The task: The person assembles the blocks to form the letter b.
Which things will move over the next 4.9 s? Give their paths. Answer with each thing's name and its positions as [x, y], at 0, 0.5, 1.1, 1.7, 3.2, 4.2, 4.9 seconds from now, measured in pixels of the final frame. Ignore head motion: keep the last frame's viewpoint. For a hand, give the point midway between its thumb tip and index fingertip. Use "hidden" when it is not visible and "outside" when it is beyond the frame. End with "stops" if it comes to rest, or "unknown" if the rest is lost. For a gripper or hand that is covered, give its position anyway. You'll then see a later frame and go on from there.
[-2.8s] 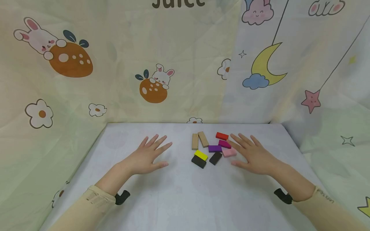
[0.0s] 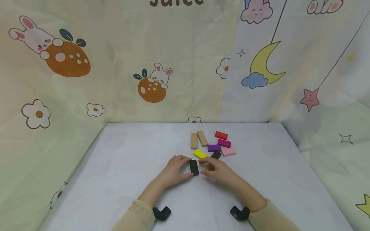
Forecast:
black block: [194, 167] [189, 173] stops
yellow block: [200, 154] [200, 154] [200, 154] [199, 155] [197, 157] [189, 160] [188, 161]
left hand: [193, 168] [189, 174] [188, 177] stops
right hand: [200, 168] [193, 172] [198, 168] [208, 161] [199, 157] [192, 161] [191, 163]

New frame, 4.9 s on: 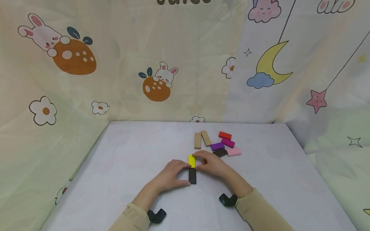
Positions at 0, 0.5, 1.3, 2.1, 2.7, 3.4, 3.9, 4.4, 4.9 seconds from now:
right hand: [195, 162] [195, 163] [195, 163] [195, 162] [200, 155] [201, 149] [200, 149] [199, 141] [198, 140]

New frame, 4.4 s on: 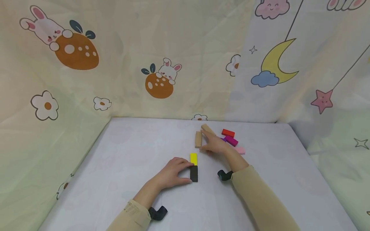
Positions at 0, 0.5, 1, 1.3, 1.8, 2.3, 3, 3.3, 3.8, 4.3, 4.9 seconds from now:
right hand: [201, 140] [201, 138] [200, 138] [200, 138] [195, 142] [195, 145] [195, 145] [195, 145] [195, 145] [196, 143] [213, 138]

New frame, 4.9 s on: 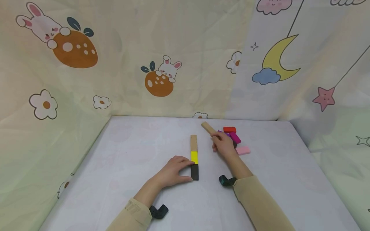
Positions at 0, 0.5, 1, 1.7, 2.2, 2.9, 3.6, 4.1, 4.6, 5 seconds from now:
plain wooden block: [209, 128] [208, 129] [207, 130] [206, 132] [205, 133] [205, 132] [203, 130] [198, 128] [195, 127] [193, 127]
right hand: [213, 136] [211, 138] [211, 136] [209, 135] [208, 133] [207, 132] [204, 130] [200, 128] [196, 127] [195, 127]

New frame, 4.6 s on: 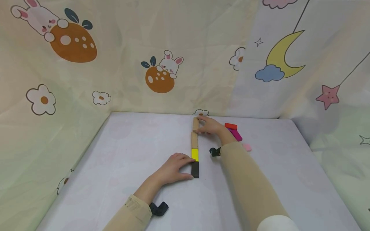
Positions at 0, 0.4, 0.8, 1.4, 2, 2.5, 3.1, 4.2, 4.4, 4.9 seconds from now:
right hand: [197, 125] [196, 125] [195, 125] [196, 125] [196, 125] [196, 125] [204, 127] [250, 145] stops

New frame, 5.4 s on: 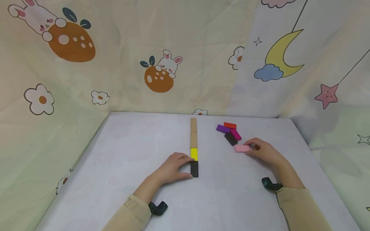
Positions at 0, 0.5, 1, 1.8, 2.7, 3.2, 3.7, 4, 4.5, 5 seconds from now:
light pink block: [242, 148] [242, 149] [241, 147] [215, 137] [205, 134] stops
right hand: [247, 149] [247, 150] [246, 148] [218, 139] [208, 135] stops

